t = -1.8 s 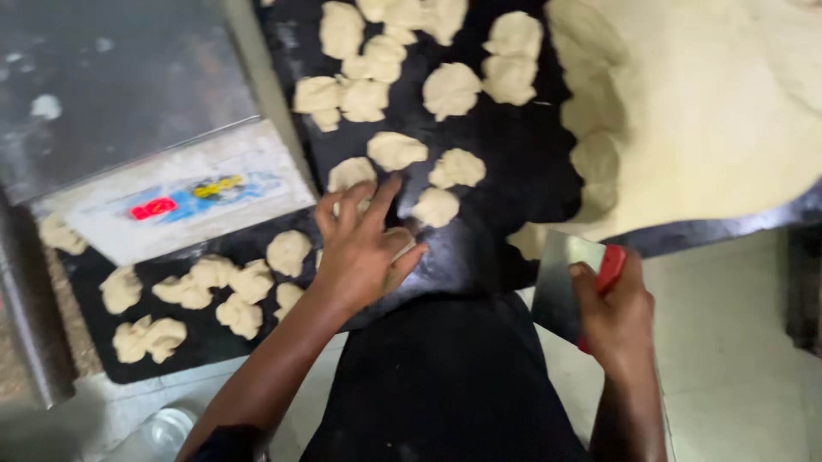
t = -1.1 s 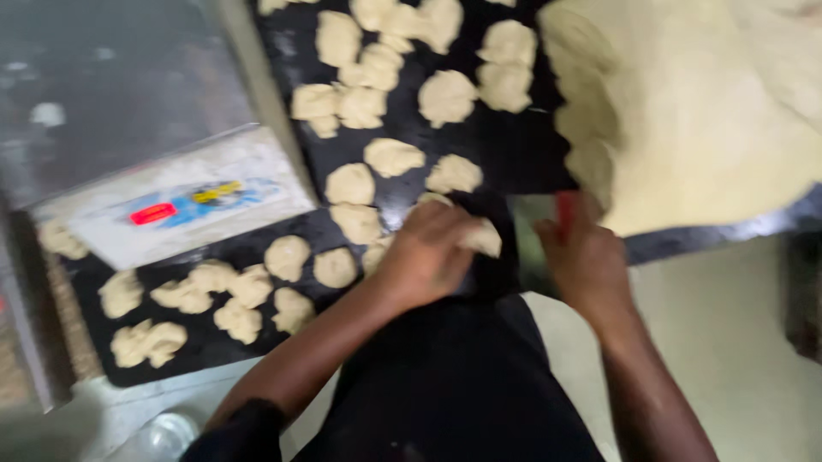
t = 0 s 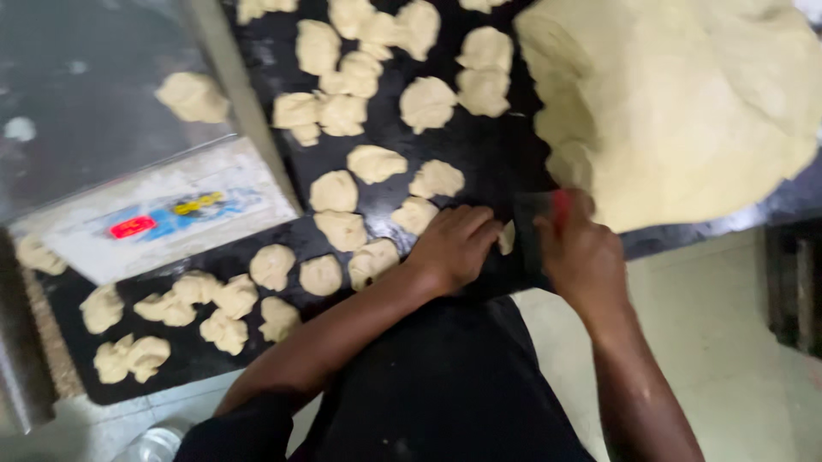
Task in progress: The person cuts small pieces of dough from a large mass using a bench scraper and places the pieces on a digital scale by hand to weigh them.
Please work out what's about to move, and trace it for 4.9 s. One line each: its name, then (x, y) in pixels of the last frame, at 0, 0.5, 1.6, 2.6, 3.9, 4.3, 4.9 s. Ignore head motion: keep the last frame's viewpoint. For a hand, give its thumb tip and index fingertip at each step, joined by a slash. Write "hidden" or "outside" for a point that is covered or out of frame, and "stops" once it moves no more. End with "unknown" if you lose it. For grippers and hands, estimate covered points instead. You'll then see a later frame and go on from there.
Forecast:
bench scraper with red handle: (541, 235) (543, 253) (617, 272) (595, 244) (545, 222) (555, 222) (638, 277)
small dough piece: (193, 98) (136, 101) (352, 148) stops
small dough piece: hidden hidden hidden (87, 144) (87, 144) (159, 182) outside
left hand: (484, 240)/(496, 223) (149, 124)/(120, 115) (547, 247)/(547, 216) (337, 205)/(334, 196) (38, 199)/outside (178, 174)/(158, 188) outside
right hand: (540, 219)/(565, 196) (541, 235)/(574, 220) (616, 263)/(643, 250) (595, 225)/(626, 207) (529, 211)/(551, 184) (561, 209)/(583, 192) (659, 252)/(653, 246)

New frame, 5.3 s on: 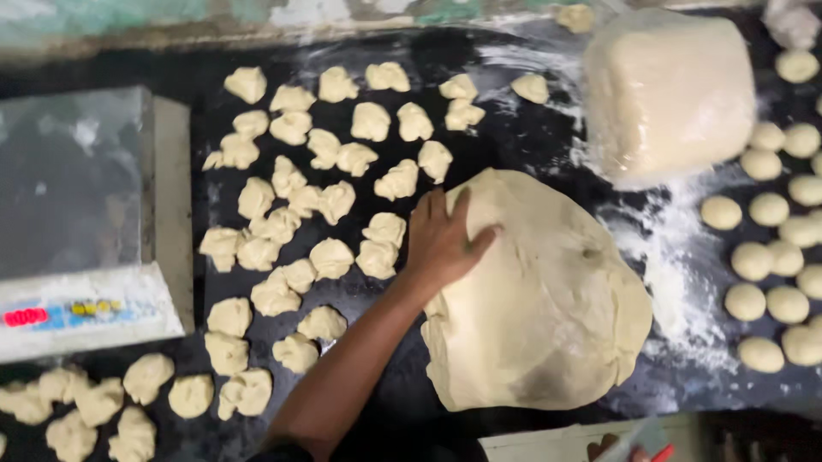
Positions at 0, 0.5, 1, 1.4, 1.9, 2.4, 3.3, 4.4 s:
bench scraper with red handle: (638, 445) (454, 158) (422, 198) (461, 253) (439, 239) (525, 265) (420, 434) (317, 362)
large dough mass: (537, 293) (521, 276) (528, 280) (538, 278) (508, 282) (515, 237) (527, 276) (516, 269)
left hand: (498, 221)/(470, 174) (448, 223)/(425, 191) (432, 325)/(432, 306) (419, 382)/(411, 362) (300, 459)/(283, 431) (326, 428)/(320, 377) (328, 439)/(325, 393) (140, 336)/(135, 310)
right hand: (596, 414)/(599, 410) (458, 196)/(470, 163) (432, 211)/(438, 181) (471, 263)/(475, 252) (441, 251)/(451, 226) (495, 289)/(510, 276) (411, 426)/(441, 410) (312, 371)/(330, 361)

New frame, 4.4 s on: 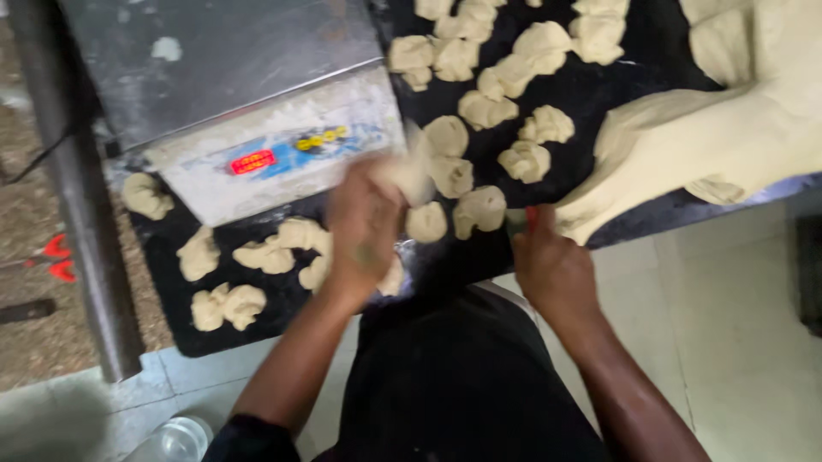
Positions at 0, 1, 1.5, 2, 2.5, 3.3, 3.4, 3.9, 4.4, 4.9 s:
bench scraper with red handle: (524, 228) (532, 229) (543, 292) (630, 360) (614, 346) (562, 270) (573, 278) (491, 253) (560, 297) (509, 262)
large dough mass: (745, 109) (745, 109) (745, 109) (745, 109) (796, 152) (777, 147) (764, 139) (707, 148) stops
small dough piece: (405, 173) (268, 58) (244, 24) (688, 1) (650, 38) stops
small dough piece: hidden hidden hidden hidden hidden hidden hidden (302, 159) (286, 68) (286, 68)
left hand: (403, 191)/(387, 164) (495, 265)/(497, 245) (273, 50)/(247, 22) (680, 88)/(643, 93) (536, 280)/(546, 243) (486, 288)/(495, 273) (477, 291)/(485, 274) (318, 176)/(303, 151) (469, 246)/(470, 233) (472, 278)/(478, 268)
right hand: (521, 238)/(539, 227) (525, 234)/(541, 222) (548, 279)/(571, 266) (641, 344)/(661, 346) (616, 328)/(639, 322) (554, 258)/(583, 234) (562, 269)/(591, 243) (494, 265)/(506, 248) (557, 285)/(582, 271) (509, 272)/(526, 255)

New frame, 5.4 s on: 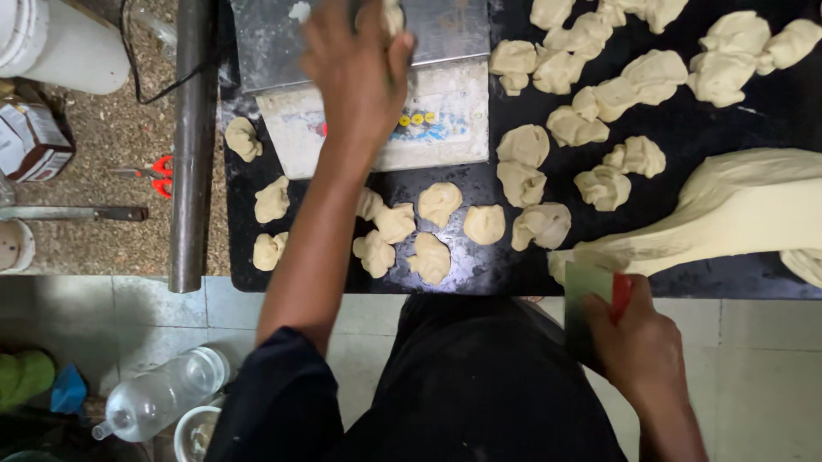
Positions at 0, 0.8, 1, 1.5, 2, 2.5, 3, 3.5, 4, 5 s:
bench scraper with red handle: (595, 311) (655, 343) (670, 361) (599, 258) (637, 301) (664, 304) (625, 284) (654, 360) (668, 398) (652, 296)
large dough mass: (764, 212) (764, 212) outside outside outside outside outside outside outside outside
small dough piece: (389, 18) (396, 194) stops
small dough piece: hidden hidden hidden (570, 259) (497, 14) stops
left hand: (400, 37)/outside (507, 252)/(507, 237) (578, 285)/(589, 243) (553, 286)/(567, 272) (470, 110)/(459, 103) (590, 296)/(594, 288) (418, 84)/(378, 52) outside outside (556, 301)/(581, 279)
right hand: (590, 300)/(623, 285) (652, 325)/(689, 323) (670, 338)/(705, 337) (600, 262)/(625, 244) (631, 273)/(672, 255) (651, 278)/(687, 264) (613, 265)/(648, 251) (656, 340)/(685, 338) (675, 378)/(700, 382) (624, 280)/(639, 261)

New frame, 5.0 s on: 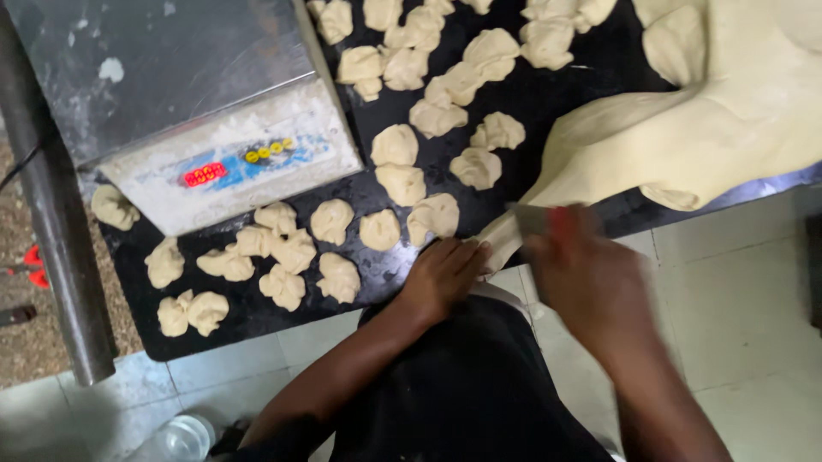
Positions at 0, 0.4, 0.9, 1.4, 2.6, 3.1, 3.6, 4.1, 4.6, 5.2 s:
bench scraper with red handle: (543, 244) (492, 225) (575, 270) (559, 278) (531, 281) (567, 301) (658, 320) (656, 307) (579, 242) (545, 244)
large dough mass: (732, 109) (698, 72) (698, 72) (698, 72) (698, 72) (698, 72) (698, 72) (744, 56) (751, 98) (771, 59)
small dough piece: hidden (204, 60) (192, 31) outside outside outside outside outside stops
left hand: (476, 270)/(488, 244) (284, 122)/(226, 85) (361, 129)/(353, 126) (252, 72)/(251, 74) (231, 89)/(129, 68) (201, 2)/outside outside (574, 252)/(557, 214) (497, 247)/(503, 232) (295, 89)/(261, 78)
right hand: (517, 236)/(525, 215) (482, 214)/(504, 189) (568, 248)/(598, 238) (553, 256)/(582, 239) (524, 259)/(554, 241) (571, 282)/(594, 269) (663, 300)/(686, 287) (662, 289)/(684, 279) (573, 235)/(597, 220) (542, 225)/(565, 202)

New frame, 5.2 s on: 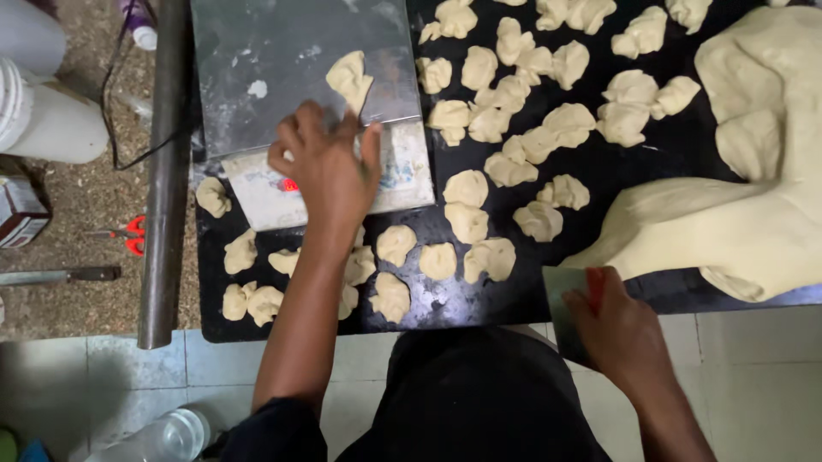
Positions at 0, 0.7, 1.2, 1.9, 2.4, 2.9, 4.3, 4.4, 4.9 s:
bench scraper with red handle: (573, 311) (590, 298) (590, 336) (644, 381) (630, 344) (543, 272) (590, 317) (587, 324) (601, 365)
large dough mass: (758, 180) (758, 180) (758, 180) (758, 180) (815, 218) (689, 220) stops
small dough piece: hidden hidden hidden hidden hidden (528, 293) (361, 107) (360, 106) (513, 60)
left hand: (375, 136)/(350, 123) (532, 279)/(538, 265) (358, 77)/(344, 72) (597, 233)/(593, 208) (564, 319)/(576, 287) (510, 311)/(523, 293) (360, 145)/(309, 113) (368, 125)/(332, 90) (492, 126)/(494, 83)
right hand: (572, 292)/(597, 274) (585, 281)/(606, 267) (592, 314)/(617, 303) (652, 360)/(672, 360) (632, 330)/(660, 324) (534, 275)/(557, 263) (582, 295)/(615, 279) (578, 302)/(608, 282) (603, 348)/(628, 343)

